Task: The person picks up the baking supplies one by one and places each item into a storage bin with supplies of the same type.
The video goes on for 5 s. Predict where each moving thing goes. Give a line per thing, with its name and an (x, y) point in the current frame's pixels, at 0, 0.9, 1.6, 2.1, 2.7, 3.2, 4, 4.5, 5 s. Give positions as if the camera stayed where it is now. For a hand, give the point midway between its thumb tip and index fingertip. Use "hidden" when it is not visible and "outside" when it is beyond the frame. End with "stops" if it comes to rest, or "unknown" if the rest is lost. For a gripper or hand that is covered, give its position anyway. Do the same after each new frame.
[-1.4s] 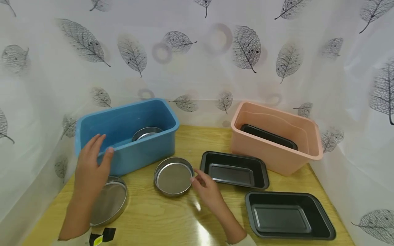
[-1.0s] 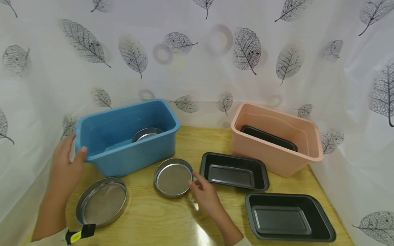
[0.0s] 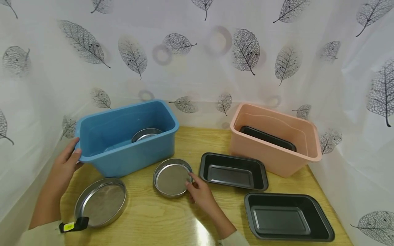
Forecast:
small round steel pan: (172, 178) (171, 178) (169, 180) (168, 183) (162, 187) (161, 188) (165, 175) (167, 161) (166, 156)
right hand: (186, 177) (186, 179) (186, 179) (186, 178) (181, 180) (180, 181) (186, 169) (190, 154) (189, 148)

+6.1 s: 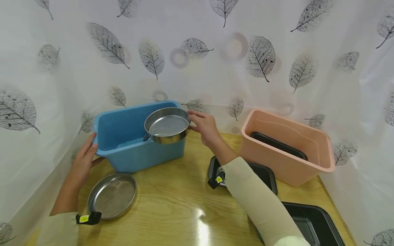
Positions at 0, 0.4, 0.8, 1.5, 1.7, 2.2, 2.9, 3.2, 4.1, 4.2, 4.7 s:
small round steel pan: (167, 126) (166, 123) (166, 118) (160, 124) (161, 125) (163, 128) (157, 132) stops
right hand: (188, 114) (184, 109) (182, 105) (169, 108) (168, 109) (166, 111) (164, 113) (161, 120) (143, 174) (139, 178) (124, 189)

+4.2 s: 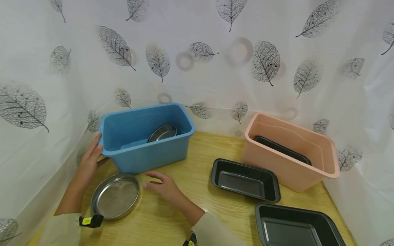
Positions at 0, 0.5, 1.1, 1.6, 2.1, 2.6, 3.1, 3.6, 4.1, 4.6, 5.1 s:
large round steel pan: (116, 197) (116, 196) (117, 197) (123, 195) (127, 198) (131, 196) (143, 183) (153, 172) (160, 159) (163, 143) (163, 130)
right hand: (144, 178) (128, 189) (129, 189) (135, 185) (140, 182) (145, 180) (160, 170) (170, 160) (180, 147) (183, 131) (180, 119)

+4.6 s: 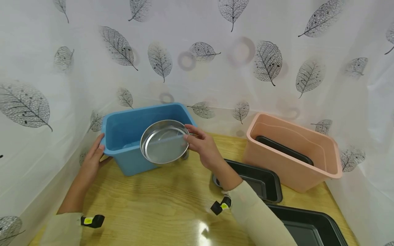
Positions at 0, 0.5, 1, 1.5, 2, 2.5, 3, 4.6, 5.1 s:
large round steel pan: (165, 142) (164, 130) (166, 120) (165, 121) (167, 125) (163, 131) stops
left hand: (103, 138) (103, 138) (103, 138) (103, 139) (103, 139) (103, 139) (102, 139) (169, 149) (202, 157)
right hand: (185, 131) (182, 119) (181, 107) (175, 107) (171, 110) (171, 112) (188, 116) (336, 151) unknown

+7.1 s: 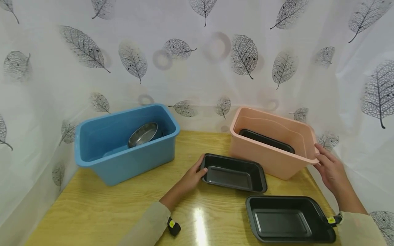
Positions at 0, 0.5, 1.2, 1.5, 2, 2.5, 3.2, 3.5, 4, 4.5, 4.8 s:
black rectangular loaf pan: (233, 174) (229, 171) (227, 166) (230, 163) (241, 155) (251, 143) (256, 132) (262, 128) (266, 129) (270, 131) (271, 132)
left hand: (204, 160) (200, 158) (196, 155) (198, 151) (206, 140) (215, 129) (222, 117) (230, 113) (241, 112) (251, 110) (255, 112)

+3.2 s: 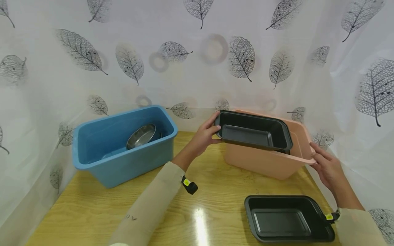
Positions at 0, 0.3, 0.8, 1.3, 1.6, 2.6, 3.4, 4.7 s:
black rectangular loaf pan: (253, 132) (259, 128) (263, 129) (268, 130) (268, 131) (261, 140) (263, 144) (263, 144)
left hand: (219, 118) (228, 113) (239, 112) (248, 110) (253, 112) (252, 115) (258, 120) (246, 193)

